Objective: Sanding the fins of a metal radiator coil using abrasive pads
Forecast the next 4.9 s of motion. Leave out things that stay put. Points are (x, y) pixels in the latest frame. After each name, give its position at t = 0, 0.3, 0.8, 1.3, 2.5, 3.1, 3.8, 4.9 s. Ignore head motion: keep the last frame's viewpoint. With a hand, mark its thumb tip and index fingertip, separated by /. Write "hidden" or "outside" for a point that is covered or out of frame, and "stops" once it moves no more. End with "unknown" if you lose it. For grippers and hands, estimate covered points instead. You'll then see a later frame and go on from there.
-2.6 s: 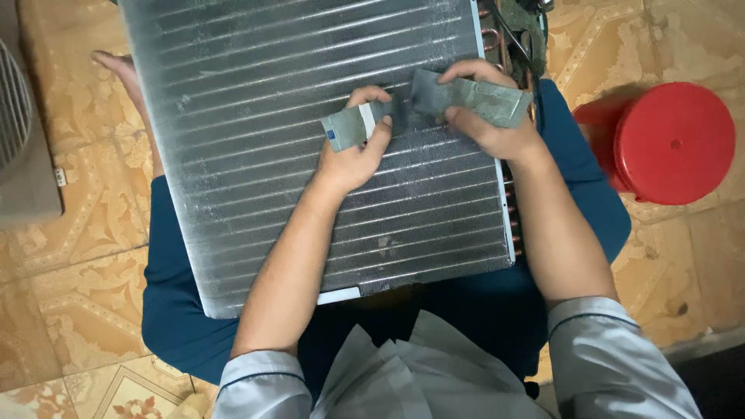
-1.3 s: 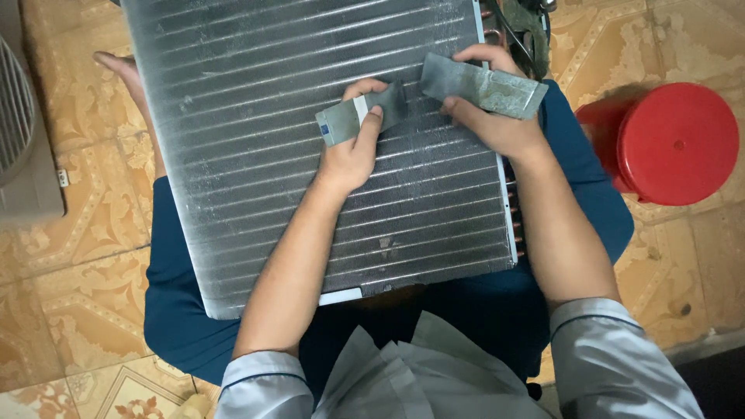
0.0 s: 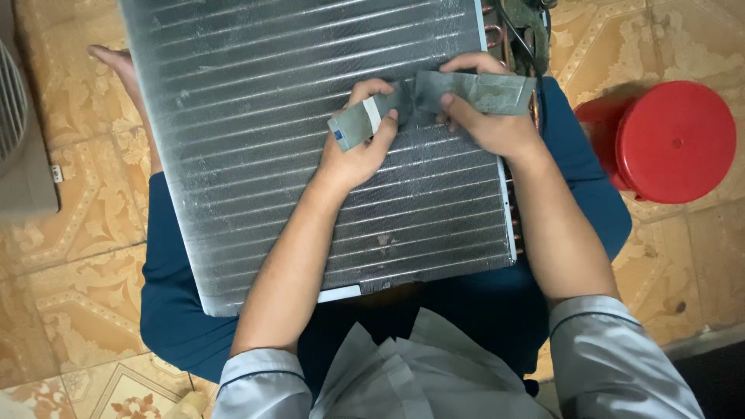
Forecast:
right hand: (446, 102)/(447, 69) (444, 101)/(444, 72) (443, 103)/(444, 72) (449, 120)/(440, 58) (455, 110)/(448, 70) stops

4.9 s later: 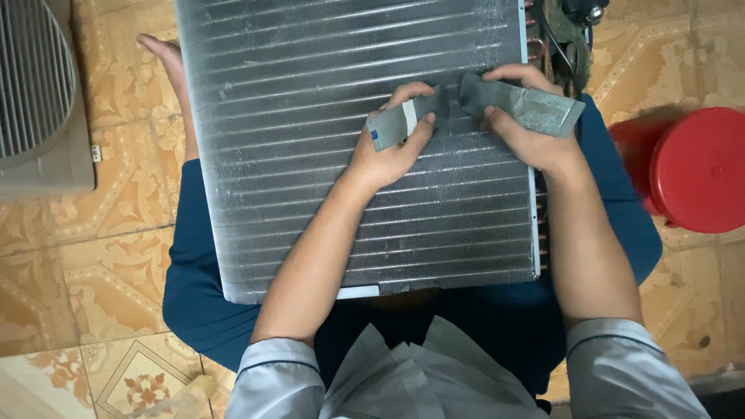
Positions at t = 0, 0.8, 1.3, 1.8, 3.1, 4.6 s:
grey abrasive pad with white stripe and blue mark: (404, 120) (403, 120) (404, 119) (405, 118) (413, 117) (393, 84)
plain grey-green abrasive pad: (520, 106) (518, 106) (519, 104) (522, 103) (543, 106) (535, 63)
left hand: (427, 121)/(432, 94) (426, 121)/(430, 96) (426, 120)/(432, 93) (432, 123)/(432, 92) (437, 133)/(432, 88) (417, 86)/(417, 56)
right hand: (491, 116)/(492, 76) (489, 115)/(489, 76) (489, 115)/(490, 74) (494, 113)/(494, 75) (504, 119)/(505, 90) (526, 50)/(536, 32)

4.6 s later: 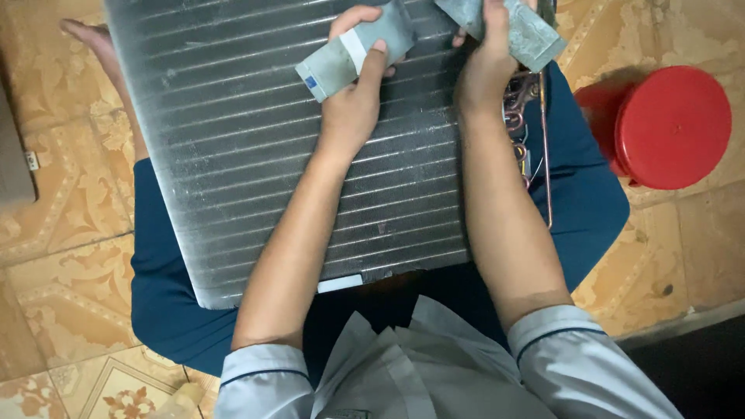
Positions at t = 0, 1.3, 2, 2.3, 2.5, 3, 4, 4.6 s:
grey abrasive pad with white stripe and blue mark: (353, 51) (389, 75) stops
plain grey-green abrasive pad: (503, 21) (519, 70) (518, 69) (517, 67) (516, 66) (517, 68) (513, 71) (512, 72)
left hand: (379, 53)/(375, 18) (416, 81)/(416, 51) (427, 90)/(423, 55) stops
right hand: (492, 7)/outside (489, 89)/(499, 44) (490, 86)/(496, 45) stops

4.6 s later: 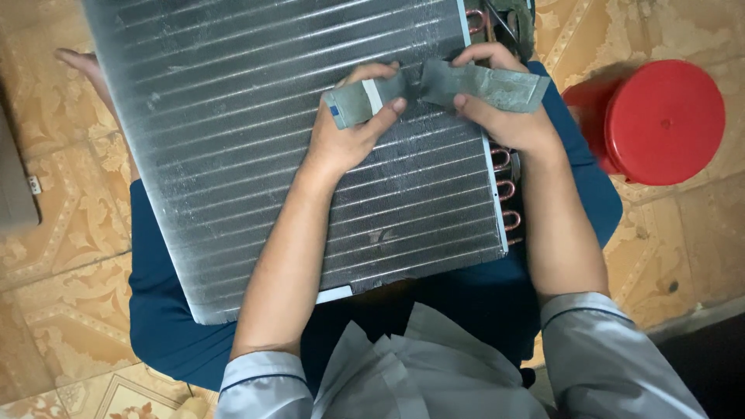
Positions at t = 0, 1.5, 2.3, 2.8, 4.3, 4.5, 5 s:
left hand: (401, 104)/(394, 73) (398, 104)/(390, 85) (398, 105)/(393, 86) (385, 95)/(384, 77) stops

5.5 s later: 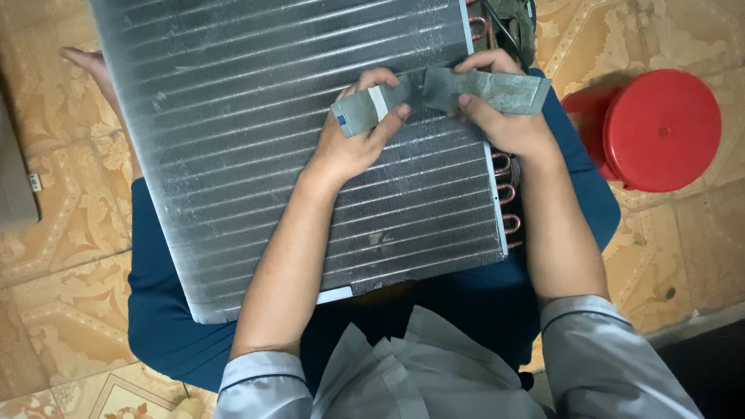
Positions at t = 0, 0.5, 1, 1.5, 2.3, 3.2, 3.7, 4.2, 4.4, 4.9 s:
left hand: (403, 110)/(396, 87) (401, 111)/(395, 88) (402, 112)/(396, 86) (406, 113)/(398, 85) (383, 99)/(386, 79) (398, 108)/(396, 84) (398, 109)/(397, 84) (399, 113)/(397, 86) (399, 113)/(397, 85) (403, 127)/(398, 86)

